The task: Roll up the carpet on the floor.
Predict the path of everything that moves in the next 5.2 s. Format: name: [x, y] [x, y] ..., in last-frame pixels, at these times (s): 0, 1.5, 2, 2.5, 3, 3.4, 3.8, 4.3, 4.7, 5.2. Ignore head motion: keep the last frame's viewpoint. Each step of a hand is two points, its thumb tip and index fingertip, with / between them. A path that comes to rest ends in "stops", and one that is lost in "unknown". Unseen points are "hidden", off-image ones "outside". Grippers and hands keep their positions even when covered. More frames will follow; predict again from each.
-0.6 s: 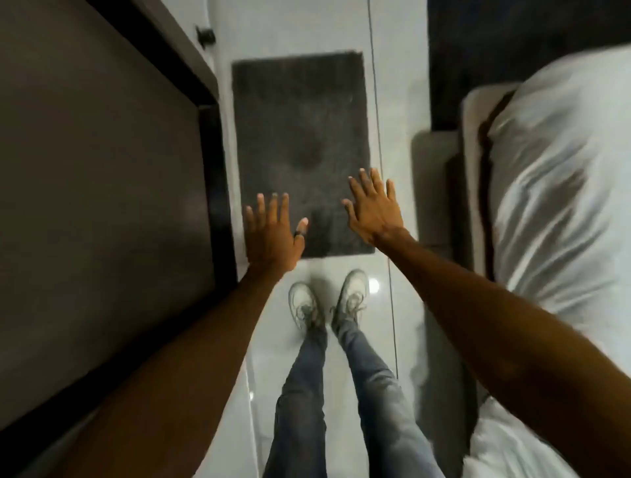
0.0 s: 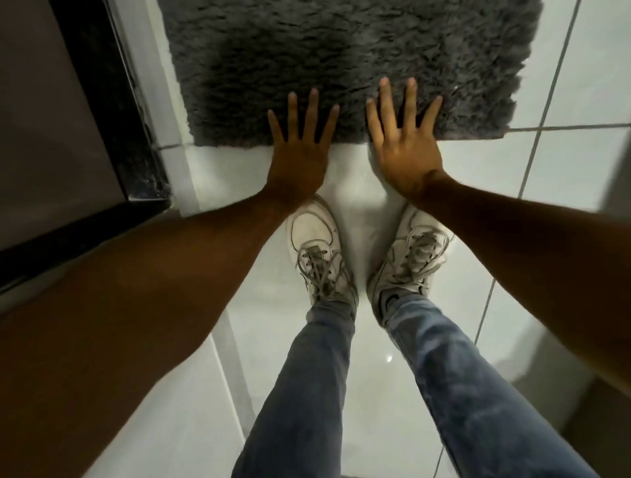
dark gray shaggy carpet with cream backing: [350, 64] [370, 64] [373, 73] [372, 57] [376, 23] outside outside outside outside outside
left hand: [325, 154]/[327, 108] [329, 170]/[331, 152] [305, 179]/[296, 155] [350, 164]/[345, 128] [358, 122]/[348, 76] [356, 51]/[345, 11] [361, 136]/[351, 95] [367, 124]/[362, 74] [360, 46]/[357, 0] [362, 47]/[351, 2]
right hand: [375, 141]/[380, 105] [410, 181]/[401, 148] [417, 186]/[406, 150] [412, 140]/[407, 95] [384, 120]/[392, 68] [394, 102]/[390, 28] [406, 150]/[395, 97] [402, 147]/[405, 101] [394, 64]/outside [396, 83]/outside

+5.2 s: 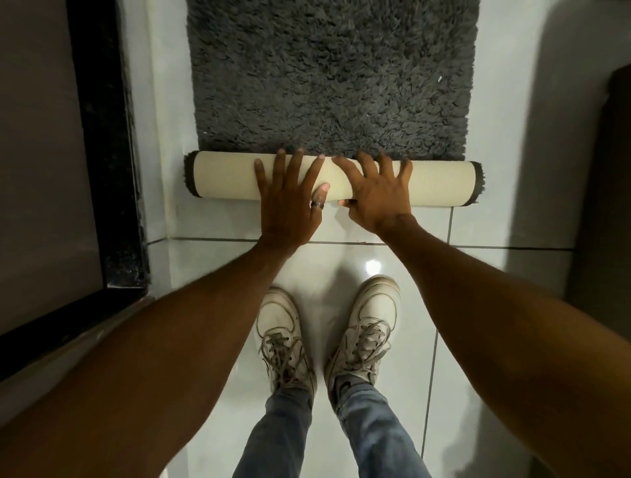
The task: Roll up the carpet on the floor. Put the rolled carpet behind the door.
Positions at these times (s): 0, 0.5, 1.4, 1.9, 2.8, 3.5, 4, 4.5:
dark gray shaggy carpet with cream backing: [332, 113] [335, 171] [335, 152] [340, 190] [346, 201] outside hidden hidden
left hand: [320, 186]/[313, 159] [328, 275]/[320, 241] [323, 196]/[315, 167] [336, 239]/[325, 200] [350, 221]/[331, 172] outside unknown
right hand: [345, 209]/[343, 159] [347, 264]/[344, 223] [342, 209]/[350, 161] [357, 236]/[353, 196] [371, 174]/[357, 208] outside unknown

